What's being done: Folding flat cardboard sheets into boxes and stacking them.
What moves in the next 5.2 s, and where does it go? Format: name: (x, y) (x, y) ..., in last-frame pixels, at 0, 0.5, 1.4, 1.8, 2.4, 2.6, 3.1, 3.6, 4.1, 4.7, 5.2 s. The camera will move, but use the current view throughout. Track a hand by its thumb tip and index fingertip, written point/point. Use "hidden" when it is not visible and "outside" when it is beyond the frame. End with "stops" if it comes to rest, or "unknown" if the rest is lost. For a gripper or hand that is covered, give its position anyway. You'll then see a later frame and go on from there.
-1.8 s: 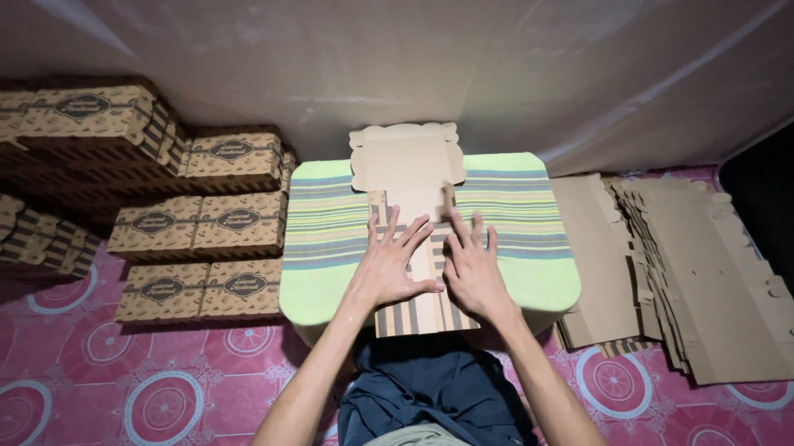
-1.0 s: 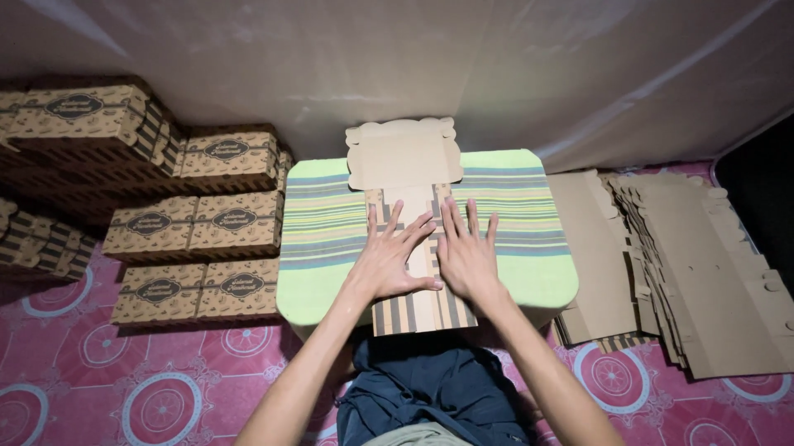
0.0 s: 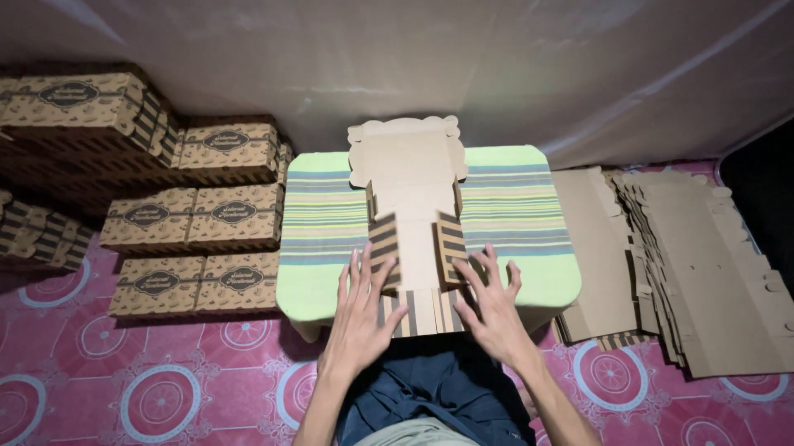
left hand: (406, 305)/(394, 254) (408, 315)/(406, 281) (370, 250)/(371, 238) (355, 261)/(356, 237) (368, 265)/(356, 236) (369, 264)/(355, 235) (368, 264)/(353, 234) (363, 262)/(353, 236) (366, 265)/(362, 239) (372, 271)/(374, 259) (370, 270)/(375, 269)
right hand: (454, 298)/(450, 263) (455, 313)/(451, 273) (412, 300)/(391, 271) (400, 293)/(362, 263) (379, 283)/(364, 267) (378, 283)/(364, 267) (379, 283)/(361, 267) (380, 285)/(362, 267) (380, 290)/(363, 272) (374, 268)/(374, 277) (387, 263)/(385, 268)

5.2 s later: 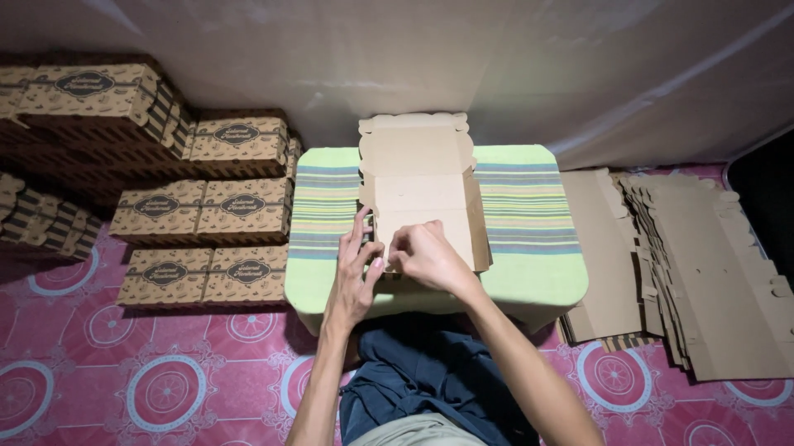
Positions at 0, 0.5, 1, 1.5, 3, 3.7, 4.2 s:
left hand: (380, 260)/(385, 259) (380, 258)/(380, 262) (381, 257)/(379, 263) (444, 271)/(447, 261) (488, 263)/(490, 236) (487, 264)/(488, 256) (482, 256)/(482, 259)
right hand: (397, 254)/(395, 259) (486, 247)/(485, 238) (496, 256)/(494, 246) (488, 261)/(490, 248) (488, 259)/(488, 245) (488, 257)/(490, 247) (487, 259)/(493, 240)

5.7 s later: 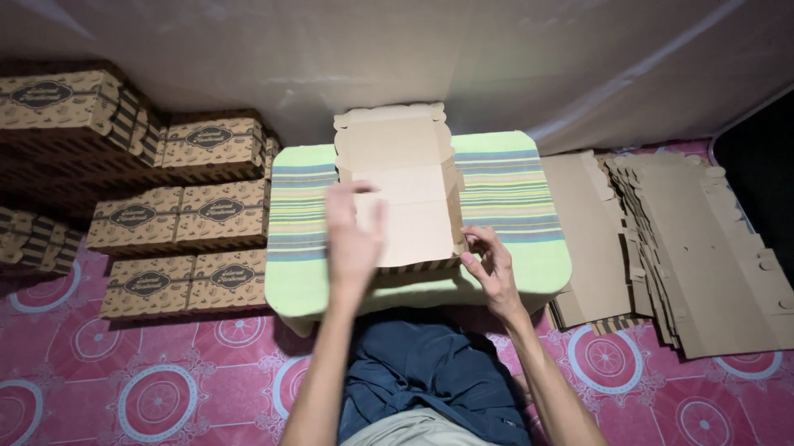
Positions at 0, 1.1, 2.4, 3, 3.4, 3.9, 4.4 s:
left hand: (377, 202)/(370, 188) (360, 219)/(348, 177) (352, 218)/(342, 183) (359, 206)/(349, 181) (365, 205)/(354, 192) stops
right hand: (462, 251)/(462, 227) (459, 240)/(461, 168) (452, 220)/(464, 173) (455, 214)/(469, 184) (456, 212)/(451, 193) (454, 213)/(448, 194) (450, 216)/(455, 177)

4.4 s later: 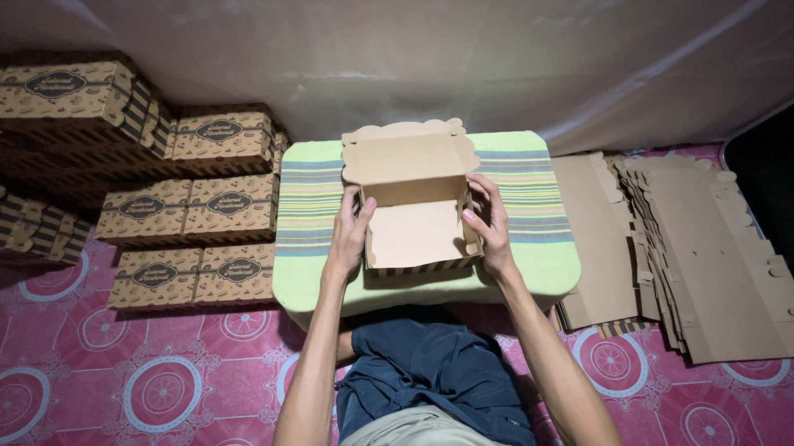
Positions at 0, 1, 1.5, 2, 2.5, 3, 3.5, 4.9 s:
brown cardboard box blank with scalloped lid: (413, 198) (394, 196) (366, 187) (395, 172) (403, 160) (399, 165) stops
left hand: (374, 199)/(366, 184) (349, 206)/(353, 212) (363, 230)/(351, 220) (328, 271)/(289, 244) (347, 245)/(317, 221) (362, 268)/(357, 242) (356, 248)/(362, 243) (444, 231)/(437, 201)
right hand: (462, 213)/(468, 174) (476, 219)/(475, 192) (440, 253)/(444, 219) (471, 172)/(475, 171) (473, 140)/(469, 133) (454, 147)/(445, 122) (451, 230)/(456, 191) (464, 242)/(459, 219)

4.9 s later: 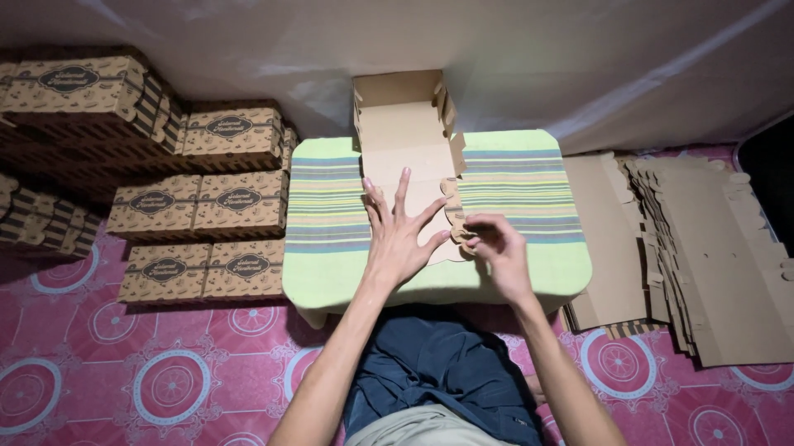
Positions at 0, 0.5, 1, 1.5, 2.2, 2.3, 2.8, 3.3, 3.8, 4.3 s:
brown cardboard box blank with scalloped lid: (408, 171) (409, 170) (409, 170) (409, 171) (412, 181) (417, 186) (427, 187) stops
left hand: (452, 233)/(445, 203) (453, 232)/(444, 201) (456, 226)/(444, 188) (453, 227)/(442, 191) (389, 228)/(423, 199) (391, 236)/(426, 207) (428, 234)/(406, 190) (472, 262)/(458, 210) (471, 264)/(459, 213) (468, 258)/(459, 212)
right hand: (472, 244)/(467, 221) (451, 256)/(448, 181) (457, 255)/(446, 175) (452, 211)/(443, 182) (453, 231)/(441, 193) (456, 232)/(446, 196) (441, 238)/(446, 198) (468, 244)/(462, 189) (470, 265)/(467, 228) (467, 249)/(472, 217)

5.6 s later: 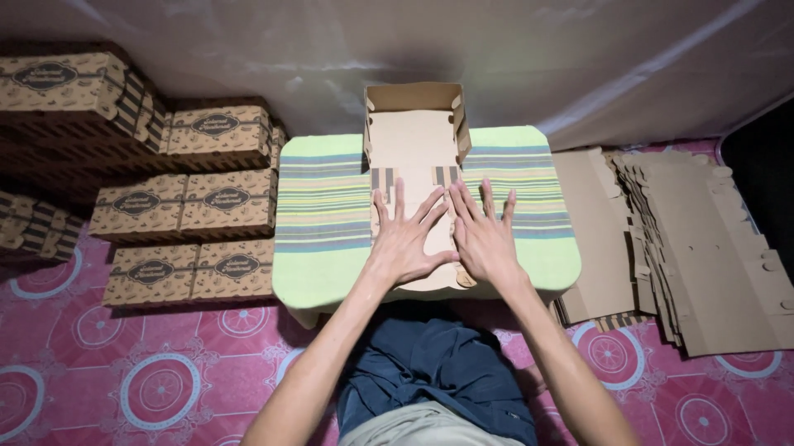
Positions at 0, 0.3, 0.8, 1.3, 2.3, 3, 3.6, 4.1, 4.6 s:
left hand: (460, 257)/(445, 205) (450, 224)/(435, 185) (420, 249)/(416, 216) (367, 300)/(381, 277) (364, 255)/(370, 246) (372, 261)/(361, 229) stops
right hand: (458, 222)/(451, 188) (456, 230)/(452, 194) (456, 236)/(447, 204) (464, 286)/(453, 265) (371, 270)/(370, 249) (374, 267)/(371, 253) (373, 270)/(373, 257) stops

